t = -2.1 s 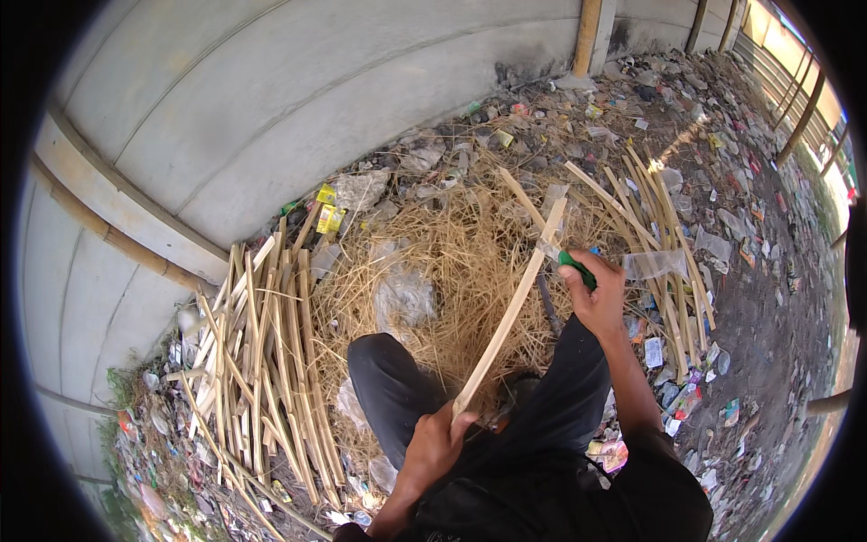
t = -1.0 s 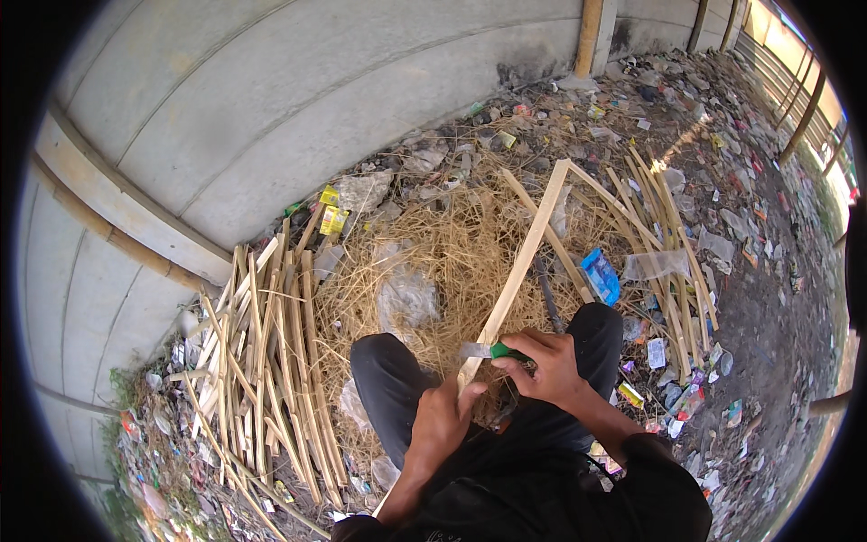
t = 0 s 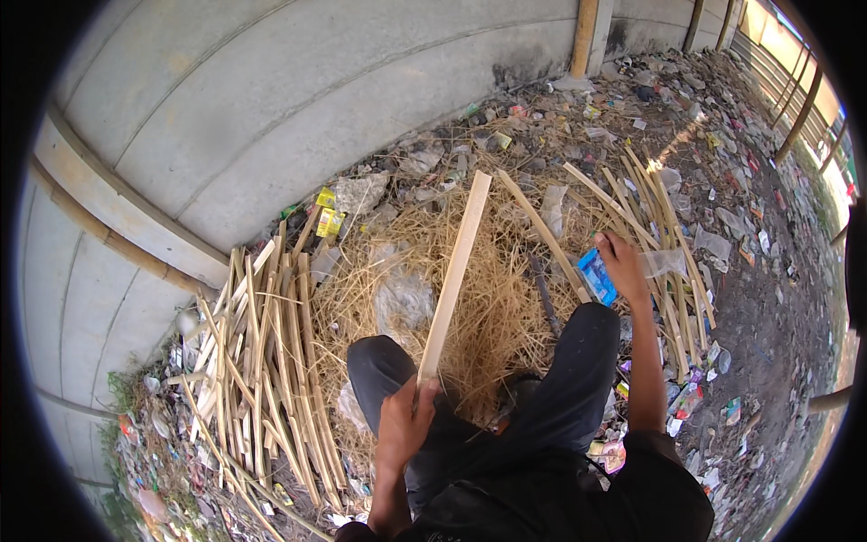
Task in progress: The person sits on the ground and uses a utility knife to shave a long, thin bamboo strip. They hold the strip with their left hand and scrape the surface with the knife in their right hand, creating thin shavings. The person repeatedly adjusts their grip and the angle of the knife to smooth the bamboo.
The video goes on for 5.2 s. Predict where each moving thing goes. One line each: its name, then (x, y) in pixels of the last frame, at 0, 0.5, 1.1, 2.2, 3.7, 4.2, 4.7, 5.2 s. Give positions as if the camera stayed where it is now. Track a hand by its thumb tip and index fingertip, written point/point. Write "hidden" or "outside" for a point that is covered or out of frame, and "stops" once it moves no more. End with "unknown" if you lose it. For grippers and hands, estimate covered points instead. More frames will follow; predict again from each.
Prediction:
long thin bamboo strip: (442, 321) (492, 297) (489, 298) (495, 297) (494, 297) (495, 337) (500, 306) (502, 296)
green utility knife: (606, 245) (488, 358) (479, 361) (484, 369) (480, 364) (564, 260) (498, 358) (492, 366)
left hand: (435, 384)/(433, 389) (468, 374)/(462, 374) (482, 381)/(455, 368) (466, 379)/(453, 375) (465, 382)/(458, 375) (465, 401)/(457, 400) (471, 385)/(458, 377) (476, 382)/(461, 377)
right hand: (595, 243)/(599, 240) (483, 371)/(494, 347) (476, 375)/(483, 352) (476, 381)/(486, 361) (477, 377)/(487, 356) (553, 268)/(560, 259) (493, 371)/(500, 351) (487, 378)/(497, 356)

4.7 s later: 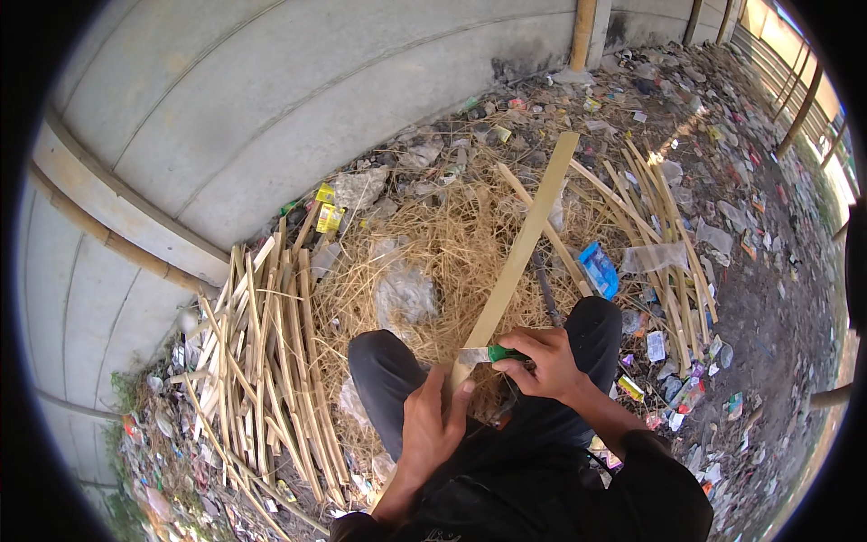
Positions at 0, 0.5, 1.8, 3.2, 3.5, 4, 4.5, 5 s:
long thin bamboo strip: (499, 301) (501, 291) (505, 294) (491, 318) (494, 314) (490, 336) (474, 316) (517, 307)
green utility knife: (497, 354) (492, 361) (489, 367) (485, 367) (490, 359) (565, 257) (601, 234) (562, 273)
left hand: (470, 381)/(457, 373) (476, 378)/(461, 373) (468, 388)/(460, 378) (461, 391)/(448, 392) (466, 388)/(452, 382) (460, 398)/(448, 396) (439, 391)/(449, 414) (461, 385)/(479, 415)
right hand: (493, 366)/(499, 346) (487, 374)/(496, 352) (483, 380)/(492, 355) (480, 377)/(489, 358) (485, 371)/(494, 350) (551, 267)/(558, 257) (592, 230)/(585, 227) (530, 284)/(512, 270)

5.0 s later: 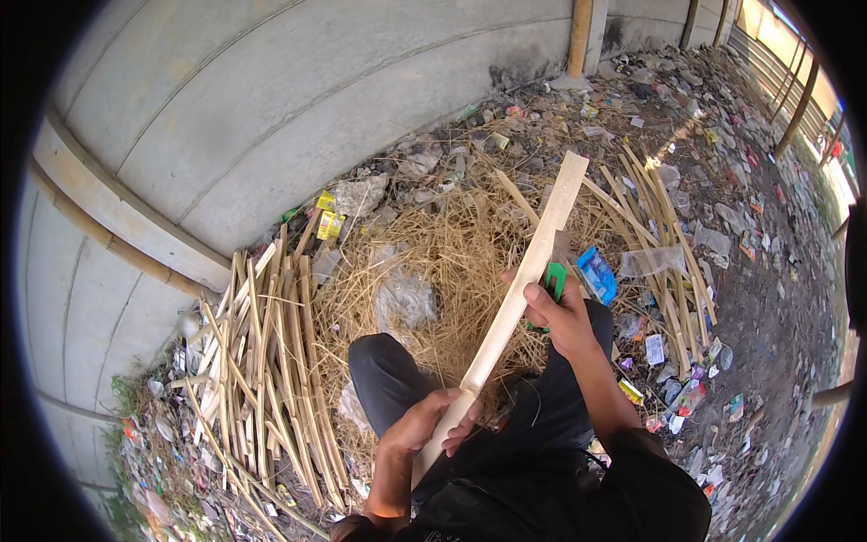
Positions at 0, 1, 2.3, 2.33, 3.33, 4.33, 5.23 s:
long thin bamboo strip: (511, 310) (501, 286) (494, 297) (496, 298) (496, 296) (498, 303) (450, 319)
green utility knife: (554, 276) (492, 356) (506, 324) (513, 315) (493, 351) (505, 322) (578, 253)
left hand: (457, 388)/(475, 417) (476, 382)/(461, 379) (476, 385)/(452, 385) (474, 385)/(452, 387) (468, 377)/(461, 378) (471, 382)/(467, 386) (421, 381)/(428, 397)
right hand: (523, 287)/(505, 273) (488, 366)/(497, 343) (502, 336)/(510, 314) (505, 328)/(514, 307) (487, 361)/(496, 342) (502, 327)/(512, 309) (572, 261)/(579, 253)

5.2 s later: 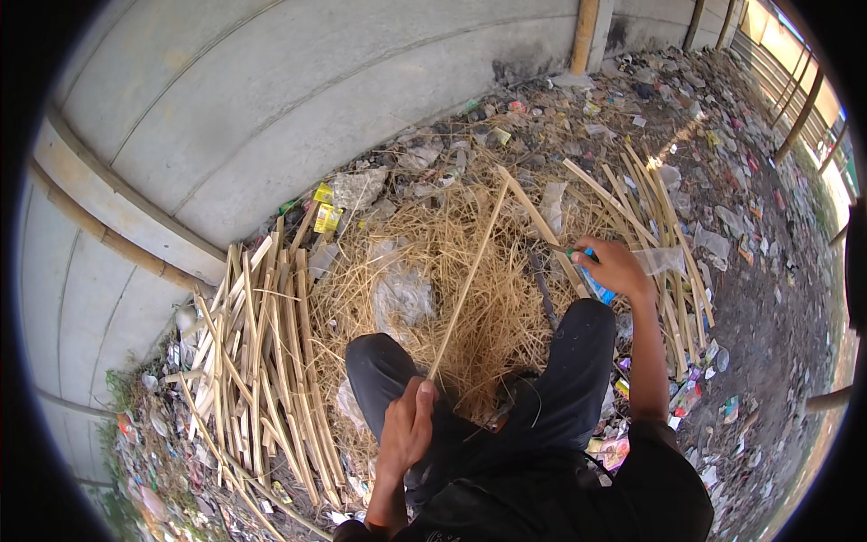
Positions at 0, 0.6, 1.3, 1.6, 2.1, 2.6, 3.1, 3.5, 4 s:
long thin bamboo strip: (454, 318) (487, 284) (490, 289) (493, 337) (497, 297) (496, 306) (496, 338) (483, 320) (497, 288)
green utility knife: (583, 252) (496, 353) (489, 351) (581, 235) (487, 369) (506, 348) (570, 256) (560, 272) (484, 360)
left hand: (423, 382)/(430, 398) (456, 376)/(448, 378) (464, 378)/(449, 374) (467, 399)/(449, 397) (476, 384)/(450, 377) (479, 389)/(453, 384) (472, 410)/(451, 409) (454, 398)/(443, 405) (470, 385)/(457, 373)
right hand: (577, 260)/(583, 252) (493, 364)/(497, 339) (488, 356)/(497, 335) (566, 249)/(575, 237) (482, 381)/(488, 359) (495, 363)/(504, 342) (563, 258)/(571, 245) (547, 280)/(554, 266) (480, 375)/(488, 350)

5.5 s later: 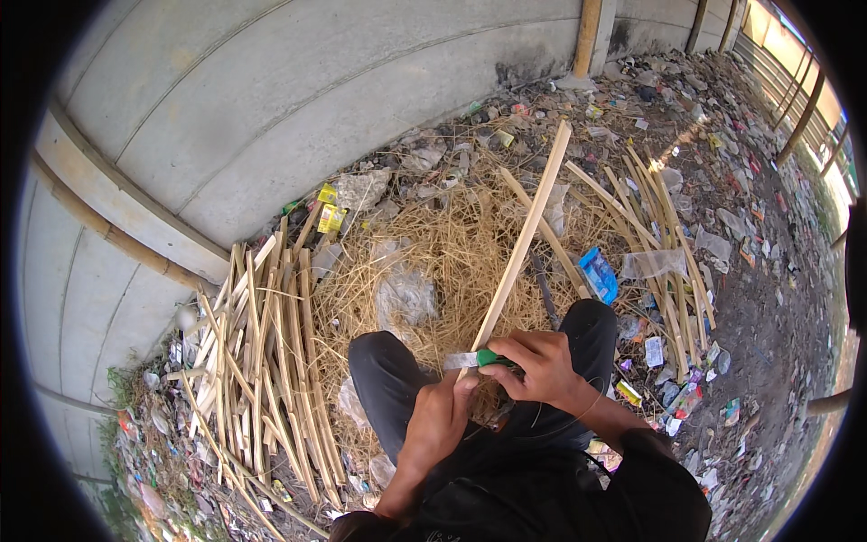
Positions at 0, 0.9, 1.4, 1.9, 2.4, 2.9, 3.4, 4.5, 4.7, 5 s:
long thin bamboo strip: (503, 291) (509, 357) (493, 315) (447, 303) (473, 281) (489, 274) (490, 281) (478, 304) (486, 295) (487, 308)
green utility knife: (486, 358) (611, 219) (558, 268) (532, 287) (505, 307) (475, 355) (478, 354) (526, 302) (490, 343) (484, 351)
left hand: (470, 377)/(469, 386) (466, 420)/(465, 426) (448, 382)/(465, 402) (416, 369)/(438, 381) (435, 366)/(455, 373) (464, 370)/(463, 375) (468, 365)/(465, 381) (447, 377)/(451, 391) (458, 375)/(452, 378) (476, 375)/(452, 369)
right hand: (481, 371)/(491, 349) (599, 219)/(605, 216) (544, 265)/(530, 247) (523, 245)/(531, 236) (499, 314)/(504, 300) (474, 371)/(479, 343) (477, 368)/(483, 344) (519, 311)/(530, 293) (484, 356)/(494, 335) (480, 363)/(490, 341)

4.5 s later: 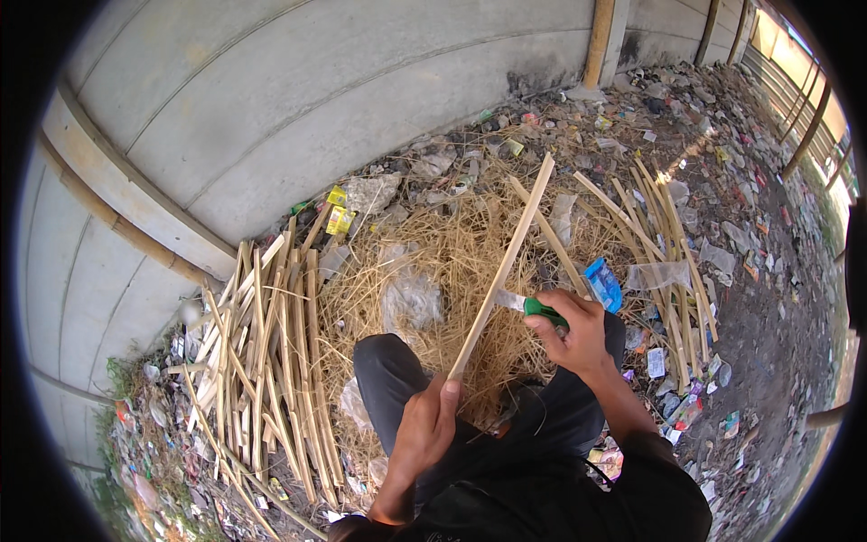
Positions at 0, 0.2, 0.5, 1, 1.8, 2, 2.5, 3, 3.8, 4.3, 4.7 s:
long thin bamboo strip: (486, 309) (495, 300) (495, 313) (493, 344) (501, 306) (499, 310) (471, 368) (476, 331) (498, 332) (499, 334) (509, 332)
green utility knife: (534, 308) (497, 347) (491, 355) (571, 256) (491, 352) (493, 348) (566, 231) (573, 248) (561, 266) (563, 270) (579, 267)
left hand: (453, 380)/(456, 394) (464, 378)/(458, 381) (482, 379)/(458, 372) (470, 401)/(449, 409) (492, 380)/(471, 369) (492, 383)/(472, 373) (471, 410)/(452, 415) (438, 387)/(449, 425) (448, 382)/(478, 397) (451, 382)/(480, 390) (460, 395)/(478, 386)
right hand: (527, 316)/(538, 299) (490, 360)/(501, 340) (486, 366)/(497, 345) (565, 261)/(573, 251) (486, 364)/(495, 345) (492, 350)/(501, 334) (567, 230)/(573, 227) (563, 237)/(543, 236) (540, 276)/(516, 255) (541, 279)/(517, 260) (559, 270)/(541, 258)

